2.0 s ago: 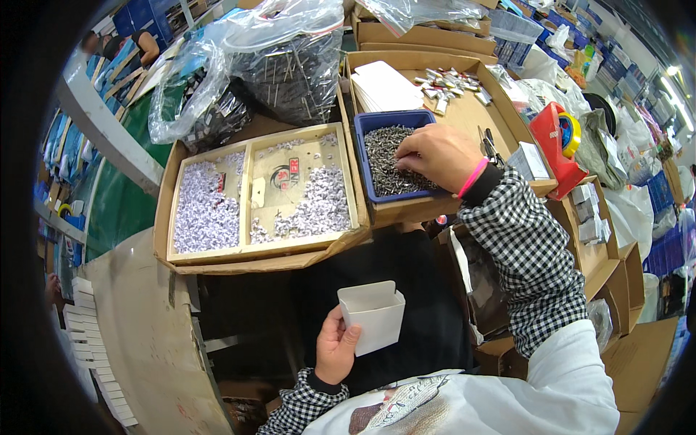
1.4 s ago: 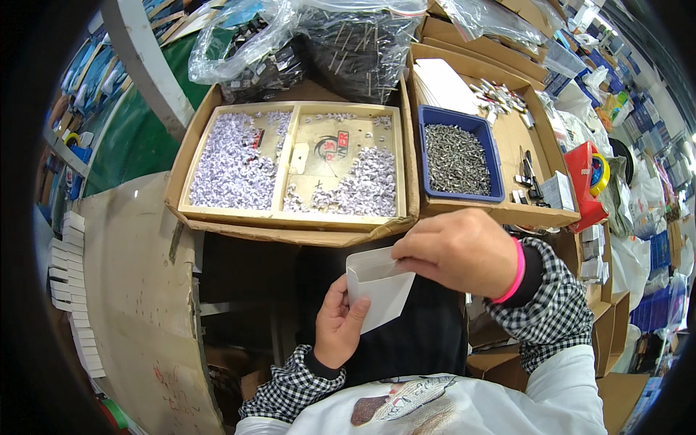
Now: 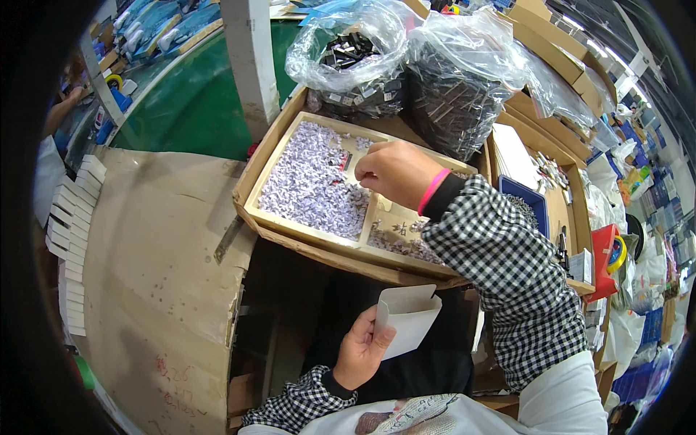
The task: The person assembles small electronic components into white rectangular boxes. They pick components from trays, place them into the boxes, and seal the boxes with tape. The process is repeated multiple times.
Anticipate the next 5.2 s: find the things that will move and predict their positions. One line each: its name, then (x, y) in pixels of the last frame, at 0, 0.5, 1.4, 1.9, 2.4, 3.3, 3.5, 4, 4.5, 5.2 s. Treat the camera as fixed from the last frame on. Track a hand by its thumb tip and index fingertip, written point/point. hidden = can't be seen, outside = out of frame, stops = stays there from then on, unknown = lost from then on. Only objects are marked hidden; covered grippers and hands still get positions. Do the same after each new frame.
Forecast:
small white cardboard box: (408, 321) (395, 319) (449, 350) (429, 375) (430, 373) (441, 380) (442, 381) (445, 370) stops
left hand: (391, 331)/(387, 304) (380, 329)/(375, 302) (435, 350)/(427, 321) (417, 368)/(419, 353) (420, 363)/(420, 356) (437, 372)/(439, 357) (441, 369)/(441, 351) (445, 388)/(441, 339) stops
right hand: (366, 184)/(364, 177) (374, 184)/(374, 177) (472, 352)/(478, 332) (451, 371)/(449, 361) (451, 366)/(452, 350) (457, 377)/(454, 360) (455, 376)/(452, 361) (456, 369)/(458, 357) (458, 364)/(461, 350) (465, 362)/(459, 351)

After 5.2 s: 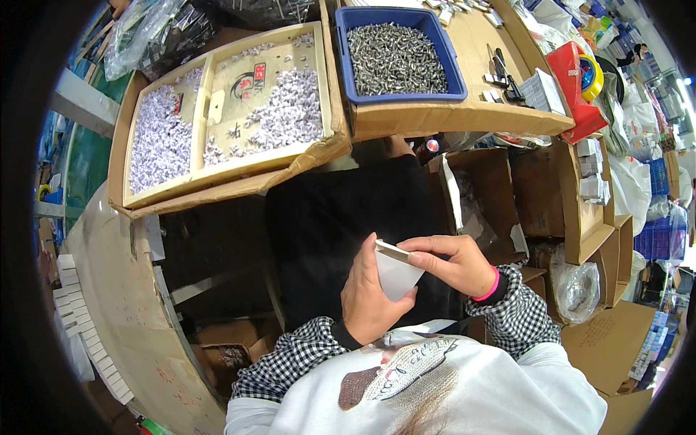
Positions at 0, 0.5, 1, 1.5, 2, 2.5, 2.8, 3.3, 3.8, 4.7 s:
small white cardboard box: (397, 271) (397, 271) (391, 276) (376, 288) (384, 286) (374, 294) (372, 290) (389, 293) stops
left hand: (410, 291)/(372, 234) (411, 292)/(373, 237) (407, 293)/(370, 242) (367, 286)/(363, 262) (372, 283)/(373, 258) (363, 295)/(365, 273) (360, 290)/(365, 277) (382, 293)/(385, 276) (371, 276)/(370, 262) (368, 271)/(369, 260)
right hand: (414, 260)/(404, 246) (412, 258)/(404, 246) (409, 261)/(400, 247) (393, 279)/(386, 258) (402, 277)/(400, 252) (394, 291)/(391, 275) (390, 289)/(387, 271) (405, 288)/(404, 272) (497, 208)/(497, 198) (608, 110)/(600, 106)

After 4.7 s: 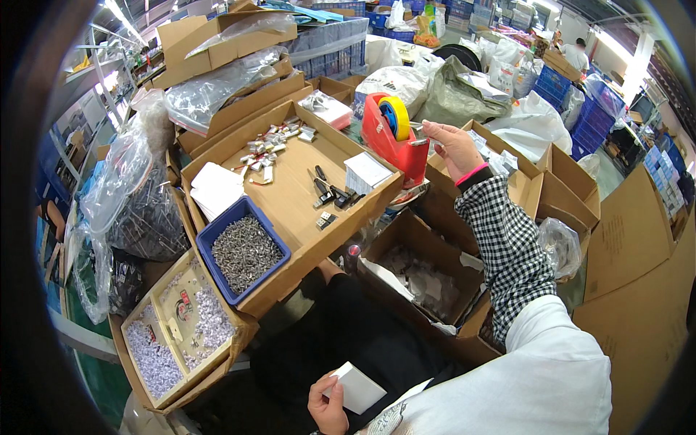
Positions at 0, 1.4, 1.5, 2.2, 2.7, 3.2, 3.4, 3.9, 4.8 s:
small white cardboard box: (356, 388) (359, 383) (358, 383) (361, 383) (218, 411) outside stops
small white cardboard box: hidden hidden hidden hidden hidden (205, 195) (205, 195) (227, 184) (266, 396)
piece of clear tape: (418, 129) (342, 375) (341, 377) hidden hidden hidden hidden hidden hidden
left hand: (339, 385)/(334, 377) (348, 389)/(332, 376) (347, 391)/(329, 377) (338, 387)/(331, 380) outside/(193, 434) outside/(203, 434) (260, 408)/(259, 403) (290, 402)/(288, 396) (302, 429)/(274, 347)
right hand: (427, 124)/(422, 127) (347, 371)/(341, 351) (345, 374)/(339, 357) (350, 392)/(350, 380) (340, 366)/(332, 360) (319, 341)/(313, 340) (275, 239)/(273, 238) (243, 173)/(254, 169) (309, 366)/(296, 348)

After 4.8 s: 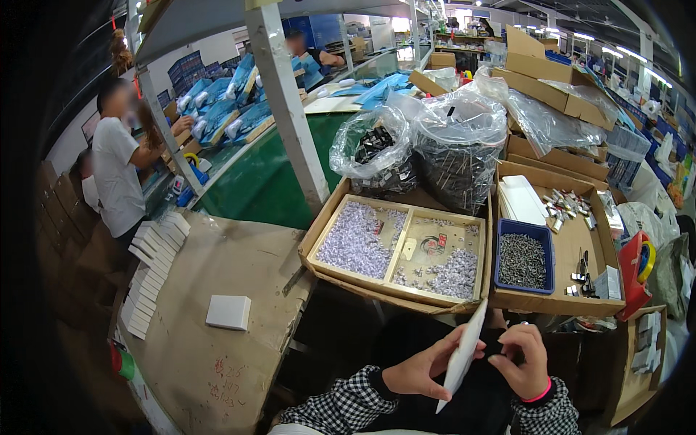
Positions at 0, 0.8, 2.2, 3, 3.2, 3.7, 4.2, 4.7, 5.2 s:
small white cardboard box: (463, 355) (469, 404) (471, 369) (463, 385) (465, 381) (462, 390) (470, 394) stops
left hand: (447, 395)/(476, 331) (456, 433)/(489, 377) (445, 378)/(456, 368) (444, 381)/(450, 374) (450, 370)/(453, 366) (448, 381)/(455, 372) (458, 392)/(462, 375) (462, 409)/(486, 405) (466, 407)/(485, 405)
right hand: (486, 364)/(498, 346) (488, 410)/(484, 396) (487, 377)/(485, 354) (475, 390)/(476, 377) (480, 382)/(481, 366) (476, 388)/(475, 377) (476, 391)/(475, 378) (477, 395)/(477, 383) (476, 397)/(479, 380)

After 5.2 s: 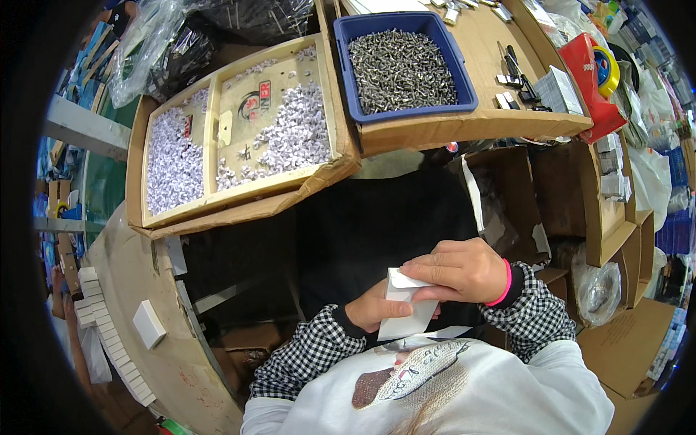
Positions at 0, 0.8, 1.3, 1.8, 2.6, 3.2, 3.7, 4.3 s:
small white cardboard box: (408, 303) (408, 304) (404, 307) (400, 303) (388, 300) (392, 300) (389, 300) (375, 274)
piece of clear tape: hidden hidden hidden hidden hidden (606, 103) (616, 112) (546, 151)
left hand: (411, 311)/(439, 284) (414, 310)/(435, 283) (409, 306)/(418, 263) (384, 290)/(389, 267) (377, 286)/(371, 270) (378, 281)/(375, 265) (380, 290)/(373, 264) (366, 266)/(354, 243)
right hand: (419, 290)/(411, 267) (417, 275)/(407, 266) (413, 291)/(401, 268) (414, 286)/(413, 265) (457, 238)/(455, 224) (617, 109)/(605, 105) (627, 116)/(615, 116) (546, 162)/(535, 158)

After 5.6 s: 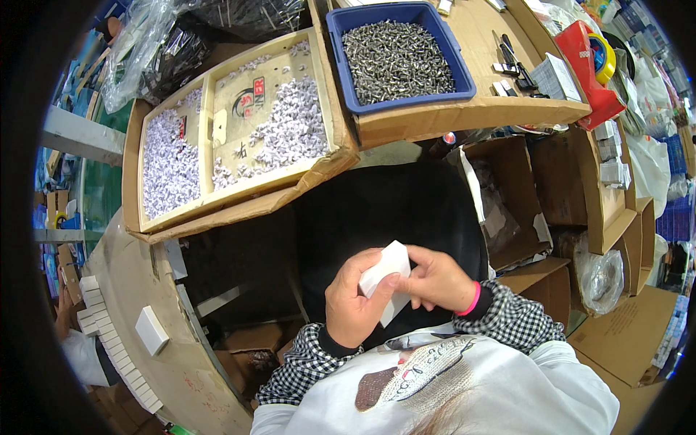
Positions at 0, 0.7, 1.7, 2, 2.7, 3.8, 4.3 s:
small white cardboard box: (388, 281) (418, 296) (411, 261) (414, 259) (384, 247) (385, 262) (385, 258)
small printed paper leaflet: (559, 78) (559, 78) (567, 69) (484, 23) (439, 1) hidden hidden
left hand: (387, 276)/(378, 256) (400, 313)/(410, 250) (386, 288)/(418, 237) (392, 283)/(418, 230) (365, 274)/(397, 217) (370, 292)/(401, 235) (359, 283)/(398, 239)
right hand: (388, 280)/(389, 251) (409, 270)/(391, 240) (577, 58)/(573, 49) (492, 10)/outside (440, 20)/(444, 25) (446, 15)/(441, 8) outside

